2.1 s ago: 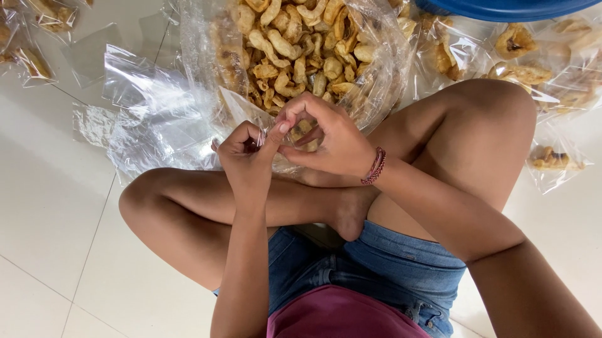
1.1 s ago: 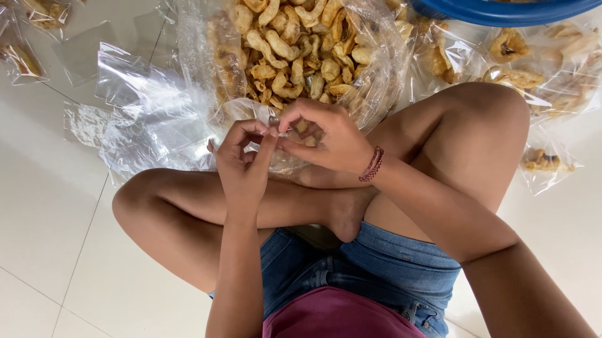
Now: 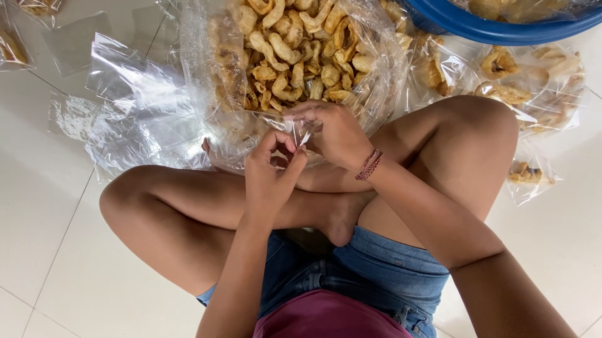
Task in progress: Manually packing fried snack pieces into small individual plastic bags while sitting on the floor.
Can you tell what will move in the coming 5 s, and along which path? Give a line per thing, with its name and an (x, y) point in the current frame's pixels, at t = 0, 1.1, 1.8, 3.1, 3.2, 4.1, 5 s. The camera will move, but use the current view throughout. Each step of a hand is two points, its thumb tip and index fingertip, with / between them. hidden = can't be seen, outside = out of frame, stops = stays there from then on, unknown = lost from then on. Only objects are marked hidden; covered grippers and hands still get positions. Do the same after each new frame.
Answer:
small clear plastic bag: (287, 131) (275, 131) (245, 135) (215, 142) (215, 140) (229, 150) (209, 154)
curved fried snack piece: hidden hidden hidden (278, 90) (283, 125) (210, 150) (195, 153)
left hand: (298, 151)/(291, 154) (285, 148)/(257, 92) (205, 140)/(223, 99) (158, 134)/(185, 98) (155, 134)/(183, 101) (180, 132)/(206, 100) (163, 145)/(190, 112)
right hand: (307, 133)/(289, 121) (274, 147)/(263, 139) (260, 168)/(246, 127) (293, 90)/(279, 70) (309, 118)/(291, 98) (229, 145)/(257, 119) (282, 74)/(286, 71)

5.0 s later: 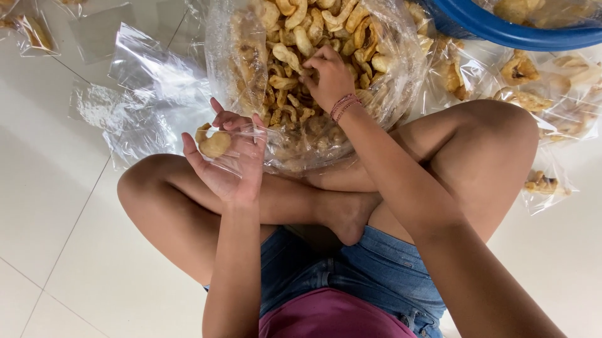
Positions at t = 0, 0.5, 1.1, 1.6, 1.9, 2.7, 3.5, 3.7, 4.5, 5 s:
small clear plastic bag: (229, 146) (220, 137) (198, 131) (206, 123) (204, 127) (223, 122) (213, 121) (224, 115) outside outside
curved fried snack piece: (214, 144) (202, 135) (163, 133) (165, 121) (165, 135) (200, 142) (196, 140) (213, 134) outside hidden
long fried snack piece: (288, 57) (296, 134) (220, 130) (221, 119) (221, 127) (215, 106) (188, 102) (201, 101) outside hidden
left hand: (186, 134)/(212, 103) (170, 129)/(197, 95) (151, 131)/(172, 85) (154, 126)/(149, 100) (165, 116)/(156, 96) (198, 127)/(186, 101) (211, 128)/(199, 108) (211, 120)/(209, 113) (192, 139)/(203, 105) (110, 149)/(126, 125)
right hand: (300, 73)/(305, 69) (332, 147)/(314, 121) (250, 146)/(245, 135) (261, 132)/(250, 119) (260, 133)/(249, 117) (258, 134)/(262, 109) (280, 127)/(251, 132) (299, 128)/(282, 129) outside outside

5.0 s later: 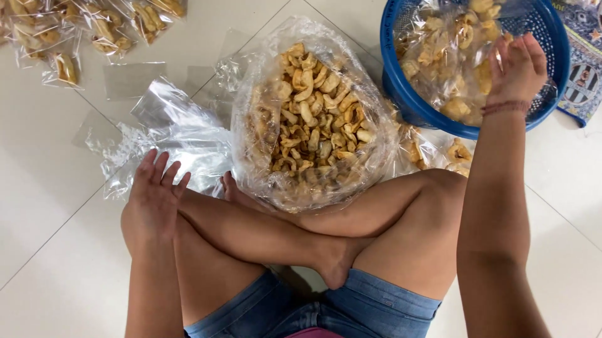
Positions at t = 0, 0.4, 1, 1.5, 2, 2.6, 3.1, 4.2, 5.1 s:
small clear plastic bag: hidden hidden hidden hidden hidden (181, 137) (185, 110) (305, 194) (326, 194)
left hand: (144, 165)/(155, 149) (211, 151)/(185, 128) (197, 130)/(167, 116) (178, 118)/(146, 116) (214, 155)/(190, 140) (223, 154)/(217, 128) (192, 112)/(191, 100) (263, 175)/(261, 168) (321, 189)/(322, 183)
right hand: (515, 44)/(525, 39) (395, 120)/(390, 122) (372, 131)/(369, 128) (369, 128)/(366, 128) (370, 126)/(368, 127) (371, 129)/(368, 128) (366, 127)/(366, 128) (340, 172)/(331, 166) (331, 179)/(320, 168)

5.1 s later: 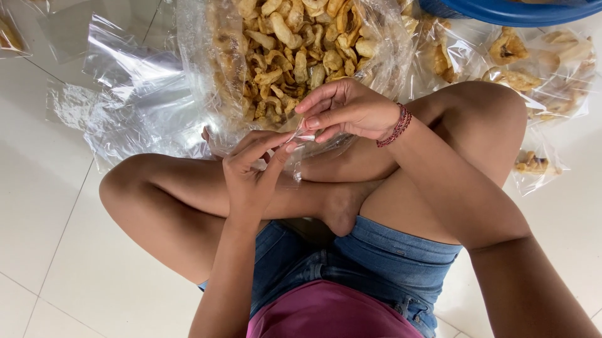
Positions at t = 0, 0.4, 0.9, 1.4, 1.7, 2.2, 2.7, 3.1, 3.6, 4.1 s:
small clear plastic bag: (306, 146) (305, 134) (296, 117) (292, 114) (305, 122) (308, 124) (305, 128) (301, 129) (299, 124) (298, 122)
left hand: (294, 144)/(294, 135) (287, 127)/(288, 117) (309, 136)/(293, 118) (302, 129)/(290, 116) (293, 130)/(284, 119) (299, 133)/(287, 118) (285, 132)/(283, 121) (284, 132)/(280, 124) (292, 137)/(288, 127) (292, 134)/(284, 129)
right hand: (314, 123)/(299, 111) (307, 122)/(293, 106) (304, 119)/(292, 97) (303, 127)/(289, 95) (301, 133)/(284, 95) (302, 129)/(287, 94) (304, 123)/(292, 86) (298, 137)/(286, 101) (299, 137)/(289, 104) (300, 140)/(288, 108)

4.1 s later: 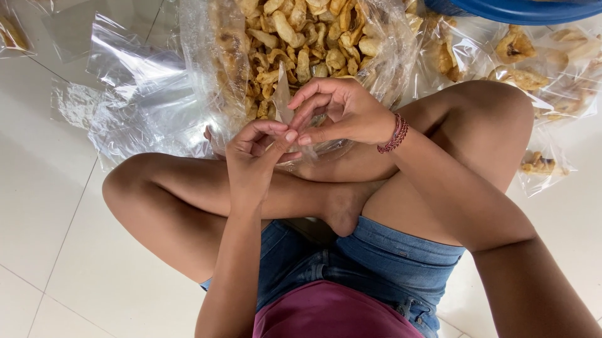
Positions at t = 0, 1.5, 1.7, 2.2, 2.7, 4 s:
small clear plastic bag: (299, 122) (312, 118) (312, 118) (312, 118) (310, 113) (284, 100)
left hand: (294, 134)/(286, 129) (294, 134)/(289, 121) (293, 134)/(288, 121) (294, 133)/(289, 121) (299, 129)/(293, 120) (239, 124)/(246, 127)
right hand: (302, 140)/(289, 108) (307, 129)/(294, 113) (308, 129)/(294, 112) (307, 130)/(293, 112) (303, 131)/(292, 110) outside

